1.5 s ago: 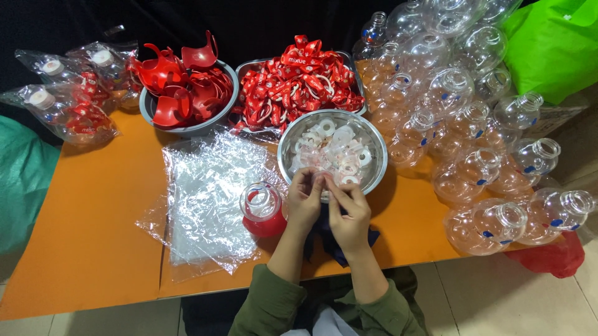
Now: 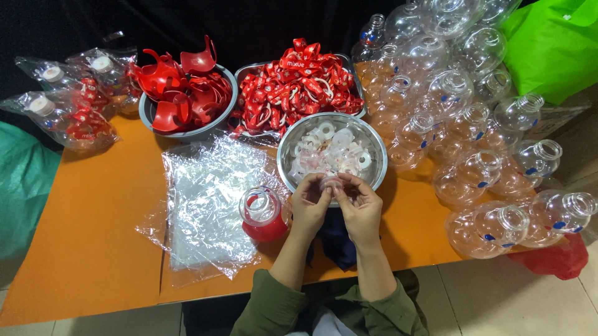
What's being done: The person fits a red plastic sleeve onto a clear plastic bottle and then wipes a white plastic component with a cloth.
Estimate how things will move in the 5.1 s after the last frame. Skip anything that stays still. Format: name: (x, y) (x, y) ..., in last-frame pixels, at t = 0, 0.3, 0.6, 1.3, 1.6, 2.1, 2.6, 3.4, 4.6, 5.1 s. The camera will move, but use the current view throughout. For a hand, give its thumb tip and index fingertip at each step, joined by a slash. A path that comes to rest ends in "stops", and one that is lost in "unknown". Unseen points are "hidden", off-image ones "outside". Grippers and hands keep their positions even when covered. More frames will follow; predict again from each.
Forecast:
translucent white bottle cap: (330, 185) (332, 183) (333, 184) (335, 185) (335, 187) (331, 185) (334, 187) (330, 189) (257, 196) (259, 194)
left hand: (331, 186)/(327, 177) (330, 185)/(328, 175) (333, 188)/(331, 179) (331, 185)/(329, 181) (333, 187)/(330, 180) (327, 182)/(328, 176) (329, 183)/(329, 180) (324, 194)/(332, 169) (274, 198)/(257, 184) (282, 198)/(256, 183)
right hand: (331, 187)/(338, 173) (333, 186)/(339, 172) (336, 185)/(341, 173) (334, 187)/(338, 180) (333, 188)/(341, 184) (336, 188)/(351, 166) (337, 190)/(347, 173) (325, 203)/(335, 197) (265, 203)/(241, 192) (261, 223)/(247, 174)

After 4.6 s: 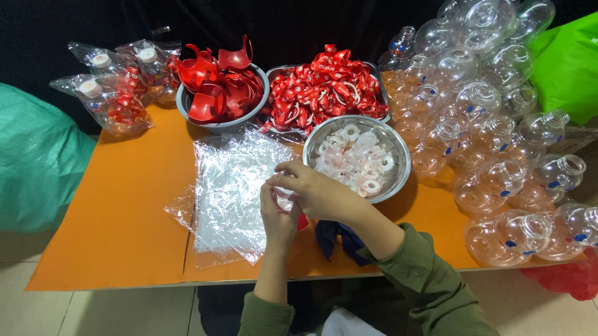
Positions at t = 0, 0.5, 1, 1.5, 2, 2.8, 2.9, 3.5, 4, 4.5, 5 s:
translucent white bottle cap: (284, 190) (285, 189) (282, 189) (284, 189) (282, 191) (282, 191) (282, 190) (282, 193) (282, 192) (282, 192) (300, 181)
right hand: (290, 198)/(269, 185) (284, 217)/(275, 169) (267, 204)/(278, 174) (273, 206)/(276, 168) (277, 207)/(273, 174) (278, 206)/(283, 162) (275, 208)/(287, 167) (276, 208)/(290, 170) (271, 205)/(285, 179) (275, 208)/(290, 172) (284, 197)/(301, 165)

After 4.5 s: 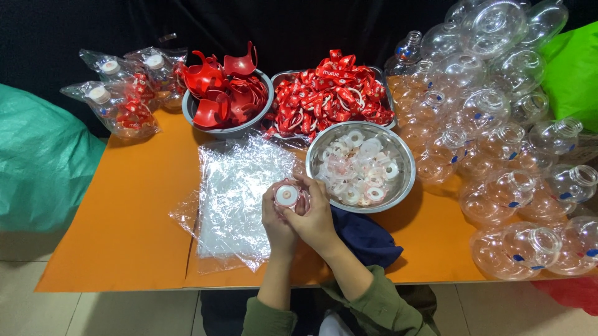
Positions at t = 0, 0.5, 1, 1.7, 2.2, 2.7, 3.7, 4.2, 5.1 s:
clear plastic bottle with red sleeve: (290, 207) (289, 206) (285, 209) (285, 209) (285, 209) (285, 209) (285, 209) (272, 206) (294, 250)
translucent white bottle cap: (287, 195) (304, 185) (340, 189) (338, 195) (331, 196) (331, 192) (324, 174) hidden hidden
left hand: (305, 198)/(282, 186) (304, 198)/(282, 185) (308, 227)/(315, 220) (336, 199)/(331, 190) (333, 195)/(330, 186) (329, 199)/(332, 183) (320, 201)/(326, 179) (287, 204)/(249, 192) (273, 241)/(271, 205)
right hand: (280, 211)/(295, 175) (288, 200)/(305, 168) (336, 203)/(344, 172) (336, 198)/(335, 181) (345, 186)/(337, 177) (366, 183)/(361, 178) (332, 172)/(329, 168) (323, 191)/(319, 186) (301, 238)/(292, 223)

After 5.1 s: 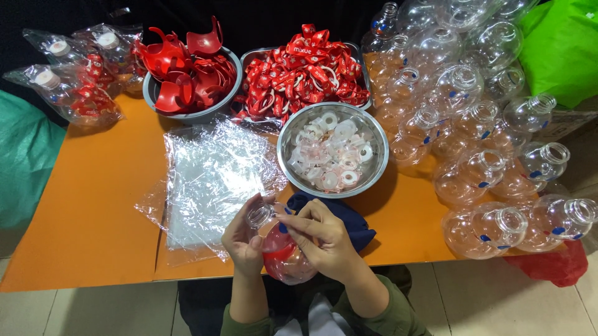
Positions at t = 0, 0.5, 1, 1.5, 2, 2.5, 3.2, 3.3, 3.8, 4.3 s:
clear plastic bottle with red sleeve: (282, 246) (256, 202) (252, 197) (261, 194) stops
translucent cap with white ring: hidden hidden hidden hidden hidden hidden (318, 199) (311, 215) (301, 211) (311, 206)
navy blue cloth: (342, 222) (342, 222) (342, 222) (342, 222) (342, 222) (342, 222) (342, 222) (342, 222) (333, 231) (326, 240)
left hand: (261, 235)/(257, 197) (256, 203)/(230, 179) (254, 193)/(230, 172) (260, 191)/(250, 167) (237, 193)/(235, 162) (244, 219)/(243, 207) (293, 229)/(307, 190) (307, 217)/(317, 197) (285, 213)/(303, 199) (310, 216)/(308, 202)
right hand: (290, 230)/(279, 215) (337, 180)/(344, 168) (329, 174)/(331, 171) (339, 173)/(340, 168) (329, 158)/(328, 149) (314, 152)/(314, 153) (331, 192)/(328, 198) (322, 209)/(321, 215) (336, 239)/(341, 217) (334, 207)/(331, 217)

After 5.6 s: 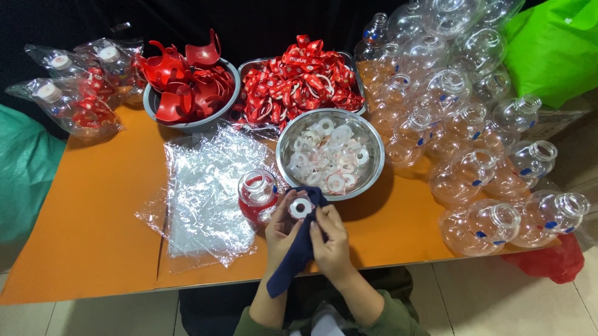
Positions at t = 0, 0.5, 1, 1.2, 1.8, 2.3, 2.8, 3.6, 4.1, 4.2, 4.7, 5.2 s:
translucent cap with white ring: (300, 208) (289, 214) (290, 214) (291, 217) (283, 219) (282, 220) (293, 234) (292, 232) (294, 226) (296, 227) (291, 244) (290, 245)
navy blue cloth: (301, 241) (314, 229) (315, 219) (317, 218) (315, 222) (311, 222) (312, 225) (313, 236) (316, 226) (311, 227) (312, 222) (311, 221)
left hand: (306, 218)/(292, 192) (303, 219)/(293, 201) (298, 223)/(296, 196) (298, 228)/(295, 198) (296, 226)/(282, 205) (293, 221)/(284, 204) (306, 234)/(298, 198) (300, 234)/(301, 218) (286, 242)/(284, 197) (282, 242)/(284, 198) (272, 240)/(290, 201) (269, 238)/(297, 201)
right hand: (312, 221)/(307, 219) (307, 233)/(300, 235) (304, 230)/(297, 212) (306, 229)/(300, 211) (297, 236)/(287, 229) (296, 240)/(286, 230) (307, 233)/(300, 217) (305, 241)/(287, 241) (328, 219)/(320, 221) (319, 228)/(314, 222) (296, 241)/(289, 232) (295, 245)/(285, 240)

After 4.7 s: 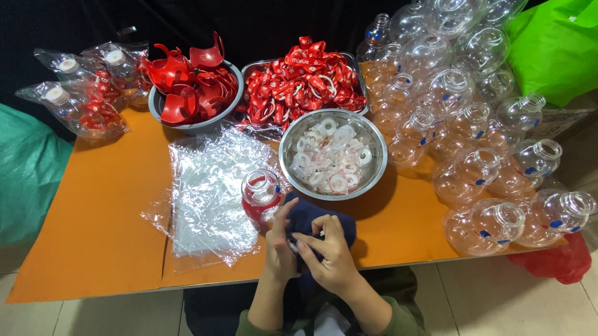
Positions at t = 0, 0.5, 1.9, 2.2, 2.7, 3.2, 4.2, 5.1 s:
translucent cap with white ring: (294, 245) (294, 246) (294, 243) (292, 244) (283, 225) (294, 228) (302, 224) (290, 224)
navy blue cloth: (316, 224) (314, 223) (312, 222) (311, 222) (317, 240) (321, 230) (313, 234) (313, 234)
left hand: (275, 242)/(294, 203) (273, 239)/(301, 203) (279, 238)/(295, 203) (273, 239)/(287, 206) (264, 233)/(281, 209) (282, 238)/(290, 213) (297, 222)/(296, 223) (273, 223)/(290, 209)
right hand: (300, 243)/(292, 233) (298, 247)/(289, 242) (297, 243)/(289, 244) (305, 240)/(295, 239) (331, 222)/(322, 235) (307, 241)/(290, 247) (319, 229)/(315, 220) (320, 238)/(326, 234)

